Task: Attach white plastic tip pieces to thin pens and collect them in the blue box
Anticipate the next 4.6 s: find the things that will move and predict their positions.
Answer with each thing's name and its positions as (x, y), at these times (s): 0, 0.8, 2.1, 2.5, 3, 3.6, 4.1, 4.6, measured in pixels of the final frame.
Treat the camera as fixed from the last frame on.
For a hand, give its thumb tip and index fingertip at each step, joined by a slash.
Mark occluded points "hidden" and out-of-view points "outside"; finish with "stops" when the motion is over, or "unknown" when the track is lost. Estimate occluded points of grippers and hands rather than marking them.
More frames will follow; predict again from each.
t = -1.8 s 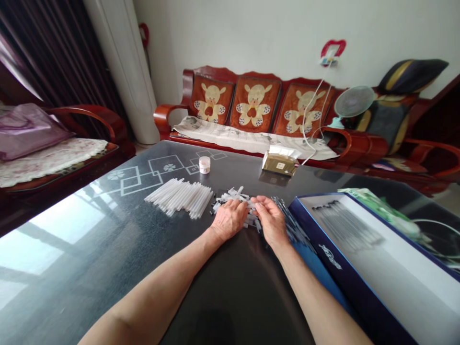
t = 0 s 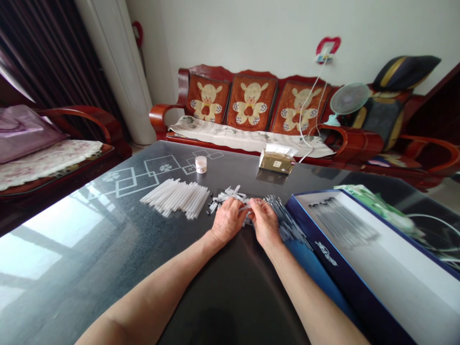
translucent white pen barrel: (246, 207) (245, 206) (245, 205) (247, 205) (247, 204) (227, 196) (227, 198) (217, 187)
left hand: (247, 208)/(244, 208) (252, 206)/(245, 217) (251, 206)/(246, 213) (252, 204)/(248, 214) (250, 207)/(246, 211) (233, 194)/(236, 199) (231, 197)/(231, 195) (219, 188)/(220, 187)
right hand: (252, 199)/(253, 202) (257, 199)/(252, 201) (254, 198)/(253, 195) (255, 199)/(254, 196) (255, 198)/(257, 198) (271, 193)/(272, 188) (242, 209)/(240, 203) (251, 205)/(247, 204)

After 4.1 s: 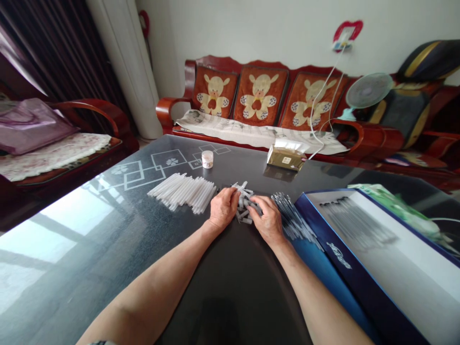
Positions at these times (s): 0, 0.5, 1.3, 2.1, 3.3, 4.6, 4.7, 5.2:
translucent white pen barrel: (235, 194) (225, 183) (176, 174) hidden hidden hidden hidden hidden
translucent white pen barrel: hidden hidden hidden hidden (337, 204) (234, 198) stops
left hand: (239, 193)/(239, 191) (227, 184)/(228, 182) (181, 174)/(182, 175) (236, 195)/(238, 194) (238, 196)/(240, 195) (251, 203)/(253, 196) (252, 204)/(253, 197) (251, 203)/(250, 198)
right hand: (250, 206)/(248, 199) (260, 202)/(256, 201) (266, 201)/(262, 200) (263, 201)/(258, 202) (331, 213)/(331, 217) (258, 199)/(256, 200) (258, 199)/(255, 201) (255, 202)/(253, 197)

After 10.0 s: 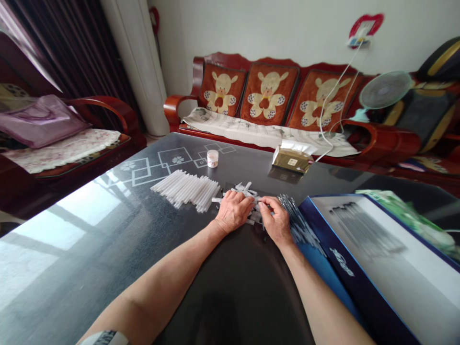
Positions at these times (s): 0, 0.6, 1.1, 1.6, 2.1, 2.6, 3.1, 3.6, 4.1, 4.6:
translucent white pen barrel: (236, 200) (236, 199) (235, 199) (229, 199) (234, 199) (242, 195) (269, 195) (272, 211) (266, 210) (250, 204)
left hand: (255, 205)/(253, 201) (253, 203)/(253, 199) (255, 207)/(257, 200) (251, 202)/(251, 199) (252, 205)/(253, 201) (252, 196)/(258, 193) (249, 190)/(246, 189) (265, 211)/(267, 220) (261, 211)/(261, 207) (252, 199)/(253, 207)
right hand: (262, 203)/(260, 202) (260, 204)/(258, 201) (261, 205)/(259, 206) (281, 199)/(281, 194) (260, 207)/(253, 201) (289, 209)/(284, 209) (285, 194)/(279, 197) (276, 198)/(276, 196) (271, 198)/(269, 199) (292, 194)/(289, 191)

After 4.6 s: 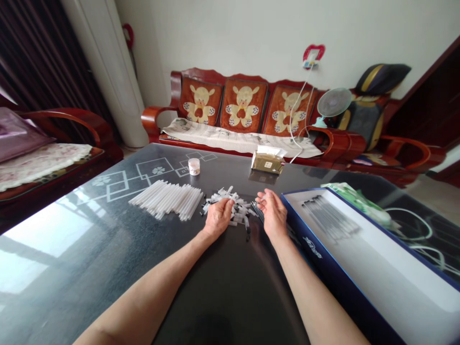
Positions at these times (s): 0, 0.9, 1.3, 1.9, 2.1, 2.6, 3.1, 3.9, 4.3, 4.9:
translucent white pen barrel: (226, 203) (215, 196) (201, 187) (149, 187) (135, 187) stops
translucent white pen with dark tip: hidden hidden hidden hidden hidden hidden (309, 199) (292, 190) (242, 204) (215, 210)
left hand: (233, 201)/(235, 209) (225, 198)/(227, 198) (208, 186)/(209, 186) (162, 184)/(161, 185) (177, 182)/(180, 186) (222, 205)/(221, 208) (221, 205)/(220, 209) (221, 204)/(222, 207) (236, 217)/(237, 206) (233, 209)/(233, 206)
right hand: (267, 192)/(265, 190) (248, 204)/(247, 203) (250, 203)/(248, 202) (250, 203)/(246, 203) (250, 203)/(246, 203) (248, 204)/(243, 206) (311, 196)/(304, 195) (293, 177)/(297, 172) (247, 200)/(252, 191) (237, 204)/(237, 207)

